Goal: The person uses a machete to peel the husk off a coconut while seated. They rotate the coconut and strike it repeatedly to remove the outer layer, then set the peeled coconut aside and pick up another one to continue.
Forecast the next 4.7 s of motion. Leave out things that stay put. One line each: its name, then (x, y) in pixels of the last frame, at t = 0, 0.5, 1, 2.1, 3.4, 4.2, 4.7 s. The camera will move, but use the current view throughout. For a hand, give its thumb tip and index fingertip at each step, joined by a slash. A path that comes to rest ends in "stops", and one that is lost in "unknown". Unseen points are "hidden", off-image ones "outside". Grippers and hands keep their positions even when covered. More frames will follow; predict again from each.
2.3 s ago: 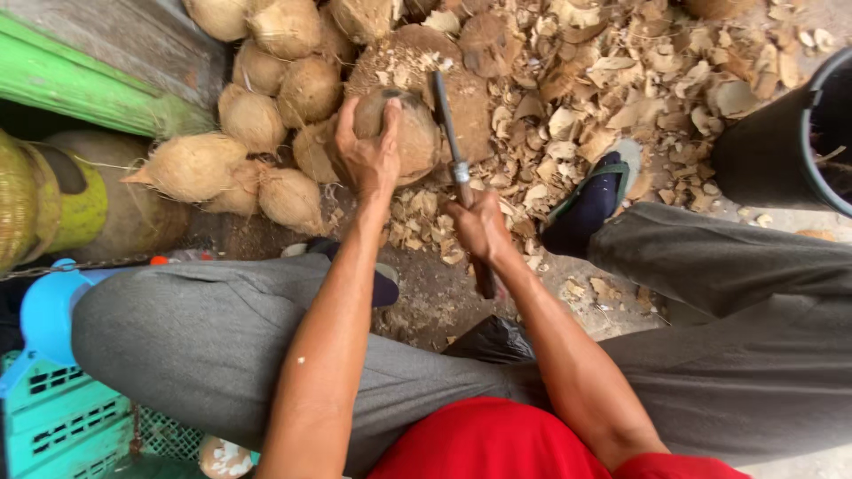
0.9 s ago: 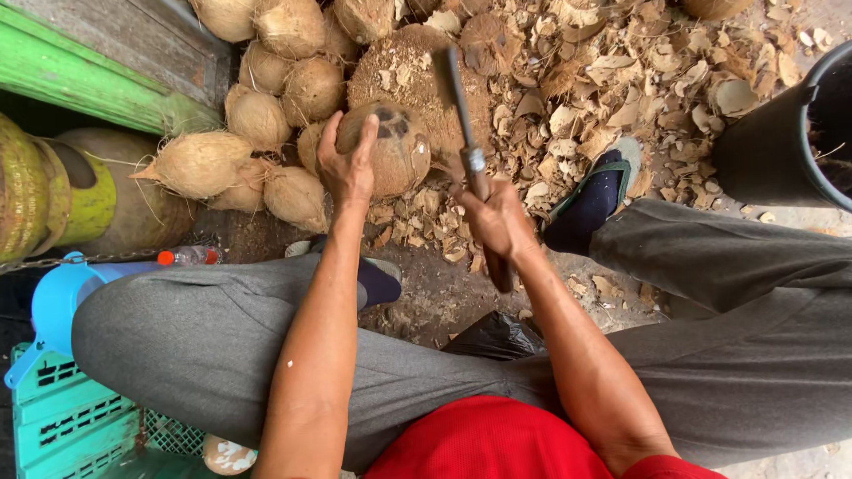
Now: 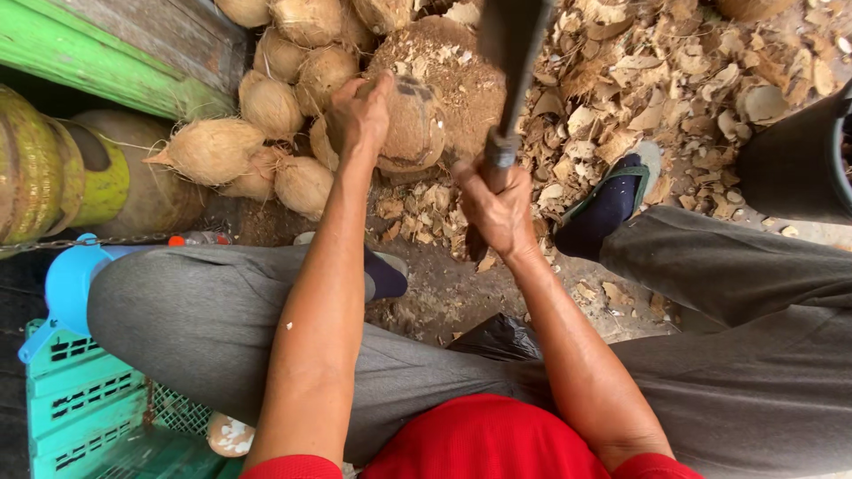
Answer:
machete with wooden handle: (503, 133) (459, 168) (450, 163) (469, 186) (473, 158) (495, 130) (475, 159)
round brown coconut with dark eyes: (401, 125) (397, 127) (392, 125) (398, 138) (394, 143) (392, 138) (393, 136)
left hand: (386, 77)/(369, 89) (390, 77)/(386, 101) (383, 86)/(371, 89) (392, 86)/(383, 97) (380, 98)/(351, 108) (373, 94)/(357, 104) (380, 96)/(351, 107)
right hand: (457, 180)/(462, 197) (449, 185)/(455, 208) (449, 190)/(458, 210) (460, 203)/(462, 209) (450, 188)/(458, 212) (458, 176)/(467, 194) (451, 189)/(455, 205)

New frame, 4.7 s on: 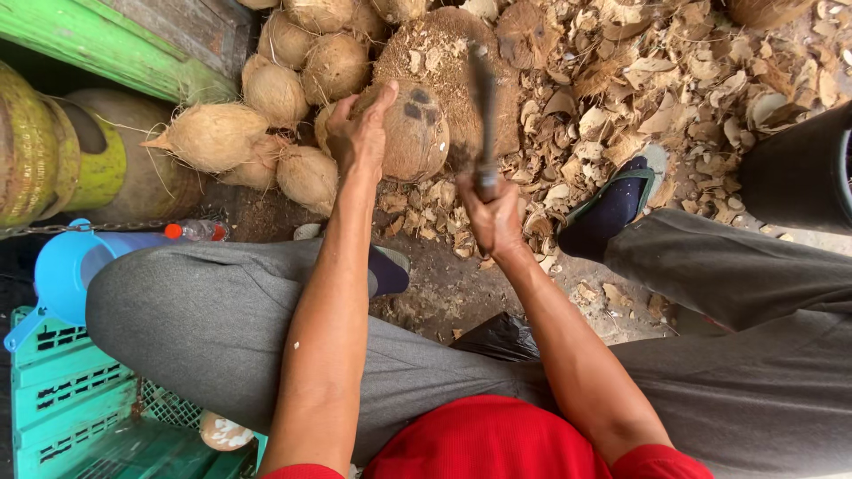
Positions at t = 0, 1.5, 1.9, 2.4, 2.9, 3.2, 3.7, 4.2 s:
machete with wooden handle: (486, 160) (511, 138) (498, 160) (486, 175) (483, 156) (479, 152) (481, 176) (484, 169)
left hand: (391, 91)/(360, 101) (419, 103)/(381, 84) (404, 103)/(370, 84) (399, 108)/(365, 91) (380, 98)/(344, 123) (404, 108)/(363, 110) (410, 120)/(348, 112) (431, 139)/(362, 101)
right hand: (459, 190)/(463, 206) (480, 180)/(485, 198) (477, 180)/(481, 195) (460, 199)/(462, 207) (462, 189)/(469, 201) (461, 188)/(469, 205) (464, 201)/(470, 218) (466, 188)/(472, 198)

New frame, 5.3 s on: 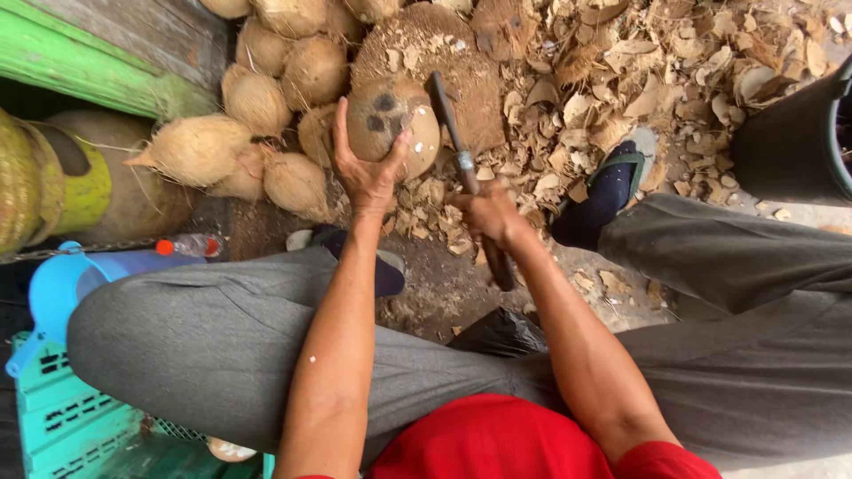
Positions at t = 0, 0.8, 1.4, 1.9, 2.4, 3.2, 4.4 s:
machete with wooden handle: (470, 173) (476, 177) (468, 184) (487, 177) (508, 124) (529, 120) (493, 132)
round brown coconut with dark eyes: (393, 128) (395, 130) (393, 135) (372, 128) (350, 116) (408, 98) (410, 103)
left hand: (406, 145)/(345, 102) (404, 142)/(344, 102) (405, 138)/(350, 95) (358, 123)/(335, 93) (312, 105)/(306, 100) (399, 47)/(369, 39) (398, 55)/(370, 44)
right hand: (450, 207)/(454, 217) (451, 202)/(461, 219) (447, 202)/(457, 223) (487, 193)/(490, 200) (486, 162)/(490, 165) (499, 157)/(512, 157) (467, 154)/(475, 174)

